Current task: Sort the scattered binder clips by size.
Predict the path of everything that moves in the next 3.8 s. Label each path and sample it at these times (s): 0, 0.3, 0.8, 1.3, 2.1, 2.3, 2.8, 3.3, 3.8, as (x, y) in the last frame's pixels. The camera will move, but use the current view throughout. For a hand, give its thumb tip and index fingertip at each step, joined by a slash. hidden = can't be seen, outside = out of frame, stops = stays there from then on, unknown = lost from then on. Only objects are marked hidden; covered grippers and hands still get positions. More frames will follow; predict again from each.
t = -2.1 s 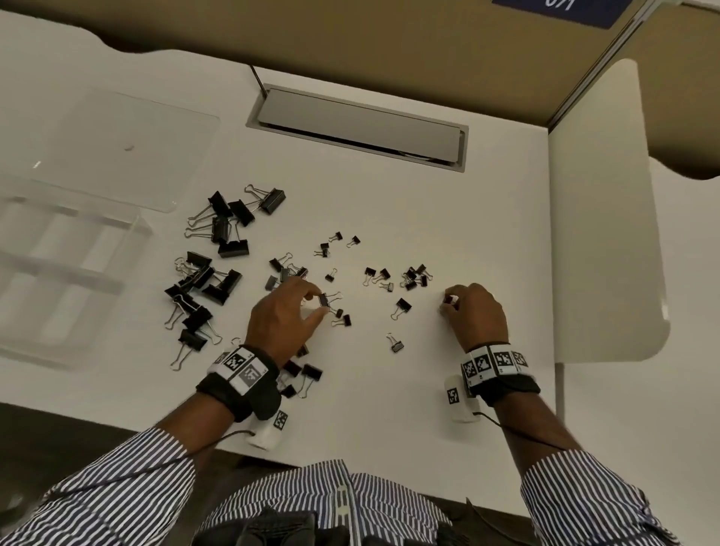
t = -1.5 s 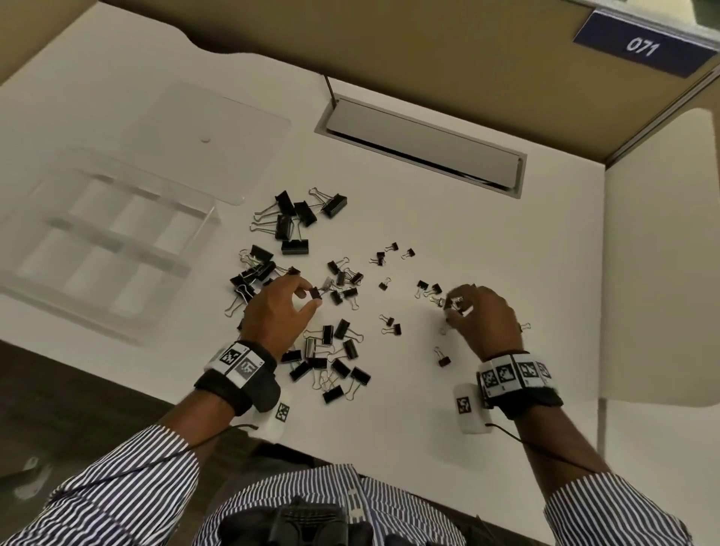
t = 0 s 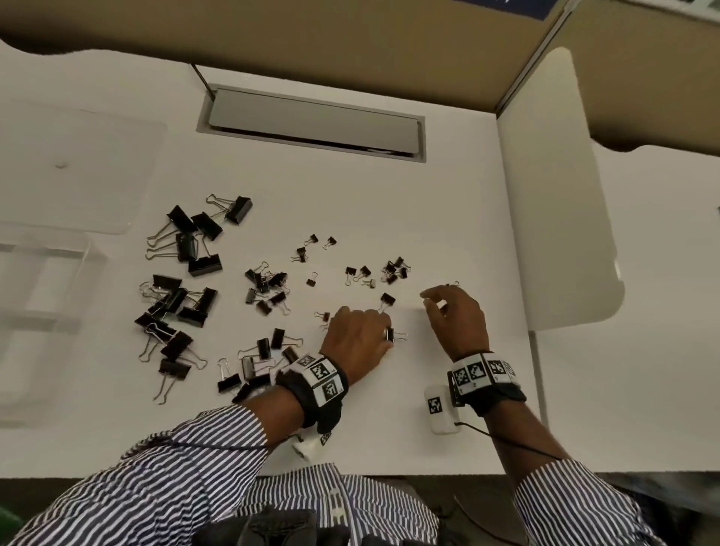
small black binder clip: (387, 299) (387, 299) (413, 302) hidden hidden hidden hidden hidden hidden
left hand: (388, 350)/(384, 333) (382, 333)/(380, 313) (374, 320)/(373, 306) (360, 304)/(361, 284) (328, 322)/(332, 312) (314, 321)/(317, 303) (264, 315)/(251, 282) (286, 329)/(265, 289) (326, 334)/(315, 298)
right hand: (428, 300)/(422, 298) (433, 307)/(422, 302) (427, 309)/(411, 303) (413, 286)/(406, 266) (403, 279)/(389, 272) (419, 317)/(407, 306) (358, 306)/(357, 291) (312, 266)/(307, 260) (400, 306)/(395, 304)

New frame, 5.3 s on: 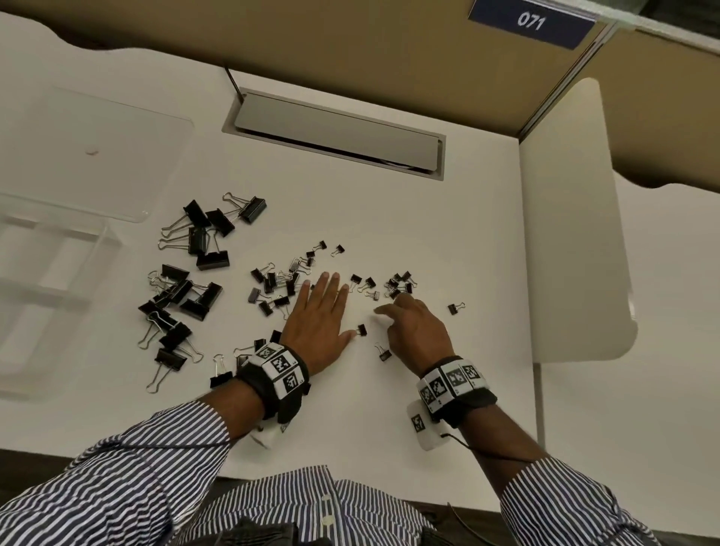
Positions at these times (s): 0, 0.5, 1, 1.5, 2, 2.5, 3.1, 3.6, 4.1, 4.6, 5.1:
left hand: (356, 327)/(342, 282) (356, 331)/(348, 293) (352, 341)/(340, 298) (355, 337)/(337, 301) (370, 338)/(358, 304) (371, 357)/(365, 310) (374, 366)/(366, 310) stops
right hand: (397, 327)/(377, 311) (413, 340)/(396, 322) (405, 322)/(386, 303) (380, 324)/(359, 304) (429, 320)/(415, 287) (418, 330)/(400, 306) (405, 312)/(387, 279) (416, 305)/(400, 284) (427, 320)/(409, 300) (408, 340)/(383, 319) (422, 331)/(398, 312)

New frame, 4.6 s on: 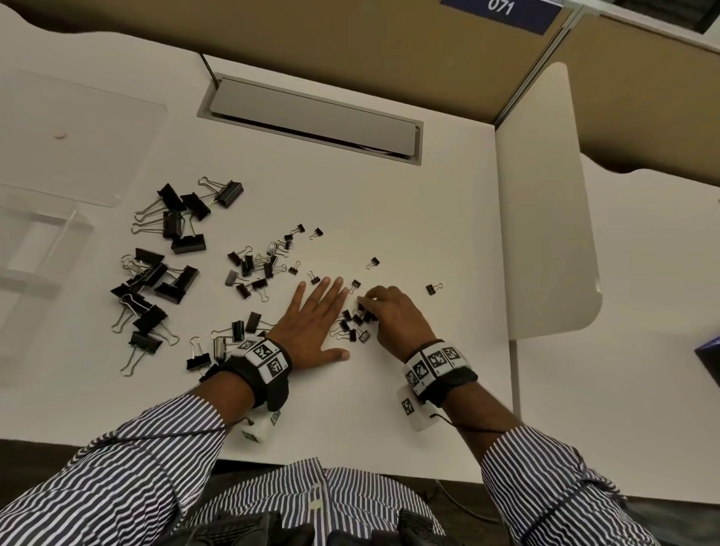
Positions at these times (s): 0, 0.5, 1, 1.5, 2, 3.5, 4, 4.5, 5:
tiny black binder clip: (315, 279) (315, 279) (315, 279) (315, 279) (315, 279) (315, 279) (315, 279) (338, 263) (351, 256)
left hand: (353, 351)/(343, 288) (352, 350)/(347, 291) (348, 344)/(349, 293) (348, 348)/(359, 302) (346, 346)/(360, 314) (241, 255)/(244, 250) (292, 278)/(297, 273) (318, 300)/(329, 261) (327, 287)/(306, 241)
right hand: (387, 319)/(361, 299) (400, 309)/(376, 291) (383, 323)/(362, 309) (417, 304)/(398, 287) (389, 307)/(374, 295) (362, 280)/(355, 260) (357, 303)/(346, 282) (340, 306)/(331, 277) (363, 322)/(358, 295)

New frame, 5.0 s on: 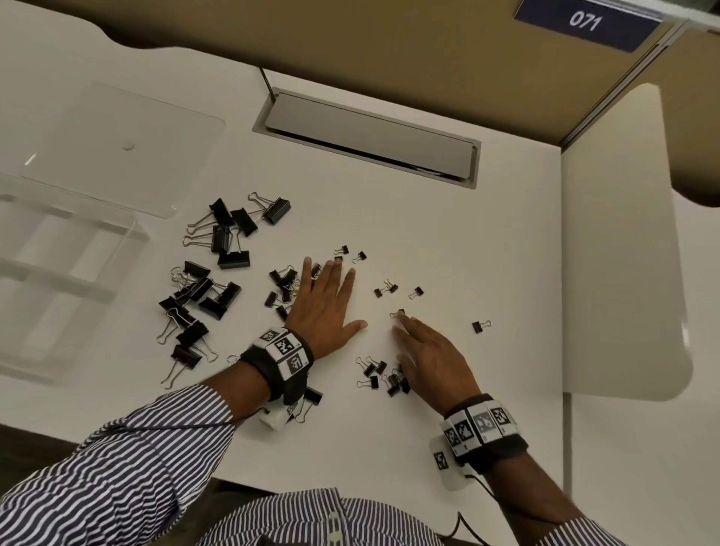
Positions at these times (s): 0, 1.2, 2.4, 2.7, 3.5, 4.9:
small black binder clip: (478, 326) hidden (421, 313) (392, 352) (387, 356) (387, 356)
left hand: (367, 317)/(349, 266) (374, 322)/(359, 274) (365, 335)/(369, 292) (364, 338)/(369, 294) (365, 347)/(369, 295) (365, 337)/(371, 291)
right hand: (402, 357)/(397, 327) (423, 336)/(408, 302) (443, 325)/(421, 312) (418, 360)/(395, 348) (413, 307)/(399, 279) (405, 311)/(388, 309)

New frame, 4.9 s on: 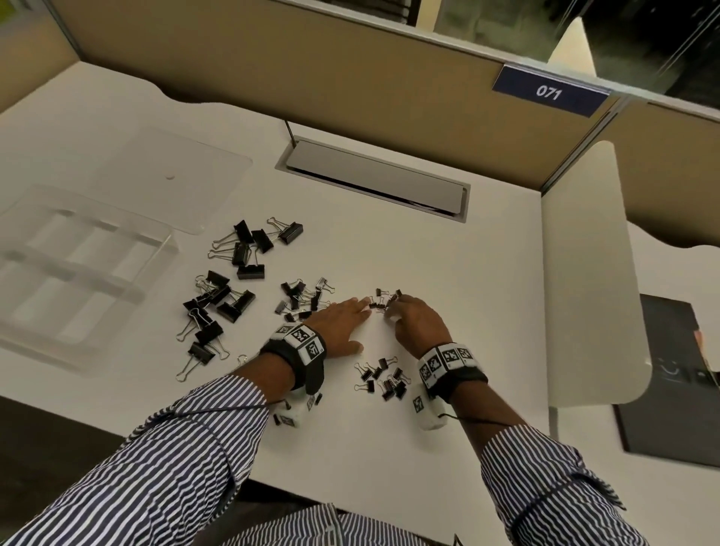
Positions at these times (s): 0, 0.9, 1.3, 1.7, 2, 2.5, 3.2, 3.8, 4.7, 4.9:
handful of small black binder clips: (394, 385) (394, 385) (394, 385) (394, 385) (394, 385) (395, 377) (382, 348) (433, 333) hidden hidden
bunch of small black binder clips: (369, 377) (369, 377) (369, 377) (369, 377) (369, 377) (369, 377) (376, 348) (365, 339) (348, 324) hidden
left hand: (363, 344)/(370, 303) (274, 337)/(278, 284) (284, 361)/(295, 303) (330, 350)/(341, 300) (359, 331)/(366, 288) (359, 347)/(369, 309) (373, 354)/(374, 336) (390, 338)/(376, 315) (363, 301)/(356, 316) (349, 308)/(357, 319)
right hand: (401, 322)/(386, 320) (370, 347)/(388, 314) (346, 367)/(379, 332) (380, 358)/(410, 324) (408, 336)/(427, 307) (386, 387)/(397, 355) (396, 361)/(390, 354) (436, 320)/(425, 315) (398, 331)/(395, 318) (389, 329)/(384, 320)

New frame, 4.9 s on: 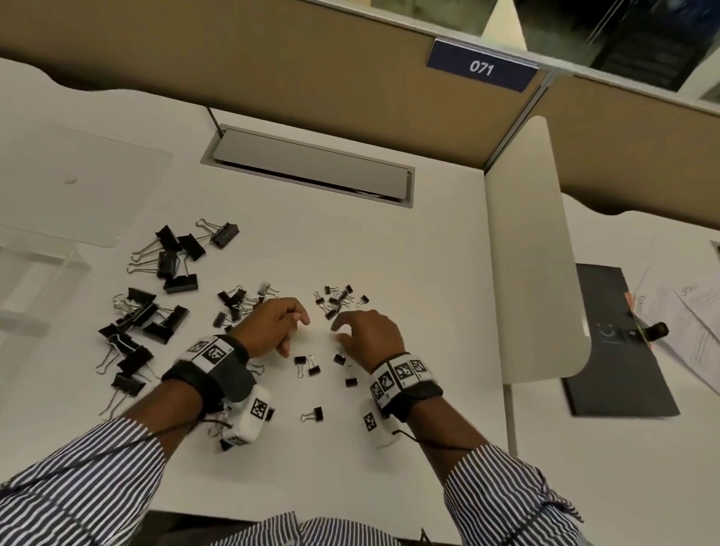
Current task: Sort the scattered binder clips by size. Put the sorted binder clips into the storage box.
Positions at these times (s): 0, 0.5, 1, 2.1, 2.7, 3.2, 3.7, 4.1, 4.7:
bunch of small black binder clips: hidden hidden hidden hidden hidden (261, 339) (271, 343) (278, 347) (288, 351)
small black binder clip: (317, 414) (317, 414) (317, 414) (317, 414) (317, 414) (317, 414) (317, 414) (321, 400) hidden
small black binder clip: (351, 382) (351, 382) (351, 382) (348, 358) hidden hidden hidden hidden hidden
small black binder clip: (340, 359) (340, 355) (353, 321) hidden hidden hidden hidden hidden hidden
small black binder clip: (314, 369) (316, 364) hidden (293, 362) (293, 362) (293, 362) (293, 362) (294, 361) (290, 350)
left hand: (294, 313)/(304, 324) (317, 352)/(289, 341) (313, 336)/(289, 329) (294, 345)/(300, 329) (282, 328)/(277, 338) (273, 327)/(281, 343) (287, 332)/(285, 342) (297, 364)/(300, 342) (293, 344)/(286, 354)
right hand: (339, 330)/(334, 321) (334, 358)/(338, 344) (359, 314)/(353, 318) (342, 358)/(343, 360) (316, 384)/(324, 389) (310, 396)/(315, 395) (308, 371)/(317, 363) (324, 402)/(335, 383) (355, 319)/(346, 342)

